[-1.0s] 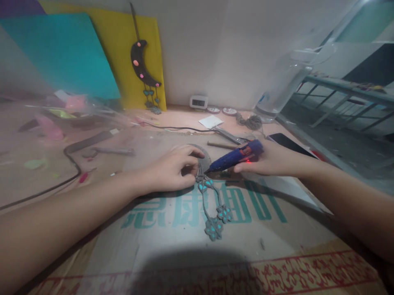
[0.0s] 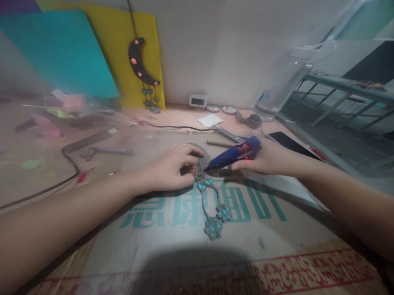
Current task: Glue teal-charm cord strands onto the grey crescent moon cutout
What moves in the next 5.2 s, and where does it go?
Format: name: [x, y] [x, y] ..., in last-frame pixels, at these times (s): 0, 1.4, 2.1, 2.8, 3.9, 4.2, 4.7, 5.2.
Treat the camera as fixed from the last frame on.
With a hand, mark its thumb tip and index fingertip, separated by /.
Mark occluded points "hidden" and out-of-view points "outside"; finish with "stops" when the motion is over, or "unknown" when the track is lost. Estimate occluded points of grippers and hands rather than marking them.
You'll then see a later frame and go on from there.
blue hot glue gun: [238, 153] [248, 114] [228, 112] stops
grey cord strand with teal charms: [206, 211] [206, 210] [207, 209] [206, 210] [187, 197] stops
grey cord strand with teal charms: [218, 197] [217, 194] [218, 193] [215, 193] [208, 200] [208, 199] [210, 202] [210, 203]
left hand: [191, 177]/[189, 179] [198, 162]/[198, 164] [196, 156]/[201, 155] [197, 156]/[194, 159] [201, 158]/[198, 161] stops
right hand: [228, 167]/[230, 159] [241, 121]/[241, 126] unknown

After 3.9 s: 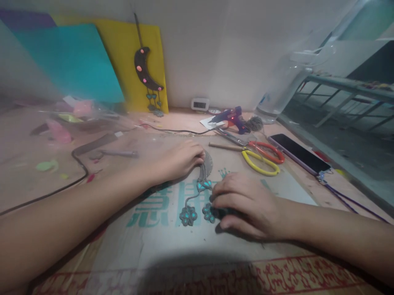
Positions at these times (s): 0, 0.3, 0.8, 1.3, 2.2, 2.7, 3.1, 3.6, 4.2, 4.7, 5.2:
brown wooden stick: [223, 147] [223, 147] [223, 147] [223, 147] [226, 141] [220, 164] [218, 167] [218, 167] [219, 163] [218, 163] [221, 155]
left hand: [204, 160]/[200, 163] [203, 160]/[200, 163] [202, 159]/[200, 163] [202, 160]/[200, 163] [202, 160]/[200, 163] [203, 160]/[200, 163] [203, 160]/[200, 162] [202, 160]/[200, 163] [204, 160]/[206, 158] [204, 160]/[206, 158] [199, 154]/[193, 147]
right hand: [222, 229]/[214, 208] [220, 223]/[212, 199] [220, 232]/[213, 217] [219, 232]/[211, 218] [229, 145]/[225, 145] [228, 165]/[218, 164] [227, 167]/[216, 168] [226, 166]/[215, 167] [227, 164]/[217, 161] [227, 165]/[214, 163] [229, 158]/[219, 153]

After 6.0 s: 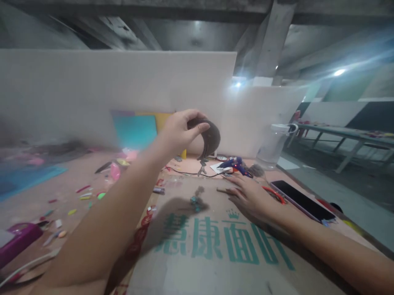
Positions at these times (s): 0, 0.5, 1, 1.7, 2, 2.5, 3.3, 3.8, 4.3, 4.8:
grey crescent moon cutout: [212, 136] [212, 141] [227, 130] [224, 137] [214, 145] [213, 147] [223, 138] [217, 142] [213, 144] [224, 136]
left hand: [208, 126]/[208, 125] [210, 132]/[205, 127] [224, 161]/[225, 167] [220, 159]/[214, 153] [218, 160]/[213, 161] [215, 159]/[205, 164] [196, 144]/[194, 147] [218, 160]/[212, 159] [213, 159]/[205, 169] [203, 146]/[203, 151]
right hand: [232, 185]/[226, 178] [213, 147]/[209, 150] [229, 139]/[225, 142] [225, 143]/[225, 150] [217, 150]/[219, 160] [216, 152]/[220, 164] [227, 142]/[226, 154] [222, 147]/[222, 159] [217, 152]/[217, 157] [227, 142]/[226, 146]

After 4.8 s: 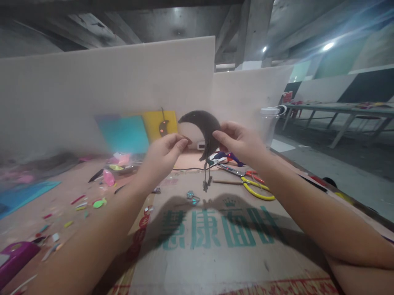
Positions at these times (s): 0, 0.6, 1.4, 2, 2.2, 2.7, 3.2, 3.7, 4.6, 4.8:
grey crescent moon cutout: [209, 126] [222, 112] [201, 134] [200, 136] [202, 135] [214, 124] [200, 137] [200, 135] [210, 178] [209, 182]
left hand: [189, 140]/[190, 145] [185, 146]/[188, 142] [206, 153]/[201, 153] [198, 149]/[198, 158] [194, 147]/[196, 152] [177, 132]/[178, 144] [202, 149]/[196, 155] [200, 146]/[197, 148] [183, 192]/[177, 195] [182, 204]/[179, 208]
right hand: [212, 133]/[212, 137] [226, 122]/[224, 126] [205, 142]/[205, 146] [203, 145]/[208, 152] [205, 143]/[209, 151] [215, 131]/[217, 138] [204, 144]/[208, 153] [204, 142]/[209, 149] [214, 182]/[220, 191] [214, 181]/[219, 187]

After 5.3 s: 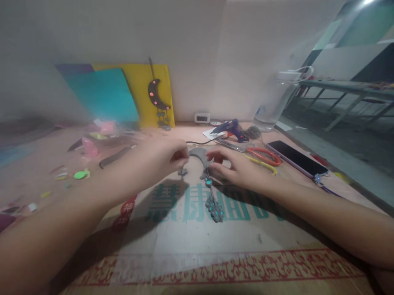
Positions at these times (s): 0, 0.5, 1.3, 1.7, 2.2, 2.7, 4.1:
grey crescent moon cutout: [204, 157] [206, 159] [210, 164] [210, 161] [209, 165] [210, 168] [210, 170]
grey cord strand with teal charms: [183, 170] [211, 169] [223, 185] [221, 185] [222, 186] [221, 189] [222, 194]
left hand: [181, 160]/[180, 164] [209, 145]/[212, 152] [206, 159]/[212, 162] [205, 161]/[209, 165] [200, 163]/[212, 157] [202, 165]/[208, 166] [205, 170]/[210, 167]
right hand: [210, 164]/[206, 158] [207, 189]/[201, 186] [227, 197]/[227, 192] [225, 196]/[232, 197] [226, 196]/[216, 180] [228, 164]/[225, 155] [229, 199]/[235, 192]

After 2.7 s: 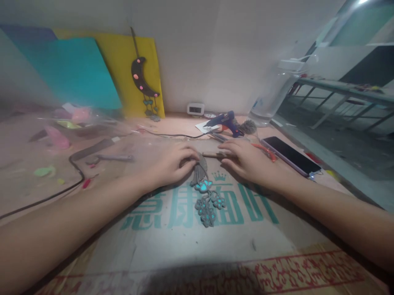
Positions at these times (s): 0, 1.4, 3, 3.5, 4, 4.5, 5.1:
blue hot glue gun: [223, 120] [223, 120] [223, 119] [224, 120] [249, 122] [241, 157] [240, 159]
grey cord strand with teal charms: [213, 191] [215, 196] [217, 202] stops
right hand: [222, 161]/[219, 151] [222, 201]/[229, 193] [231, 134]/[233, 132] [224, 129]/[225, 125] [235, 137]/[237, 140] [234, 170]/[236, 167] [233, 174]/[233, 169]

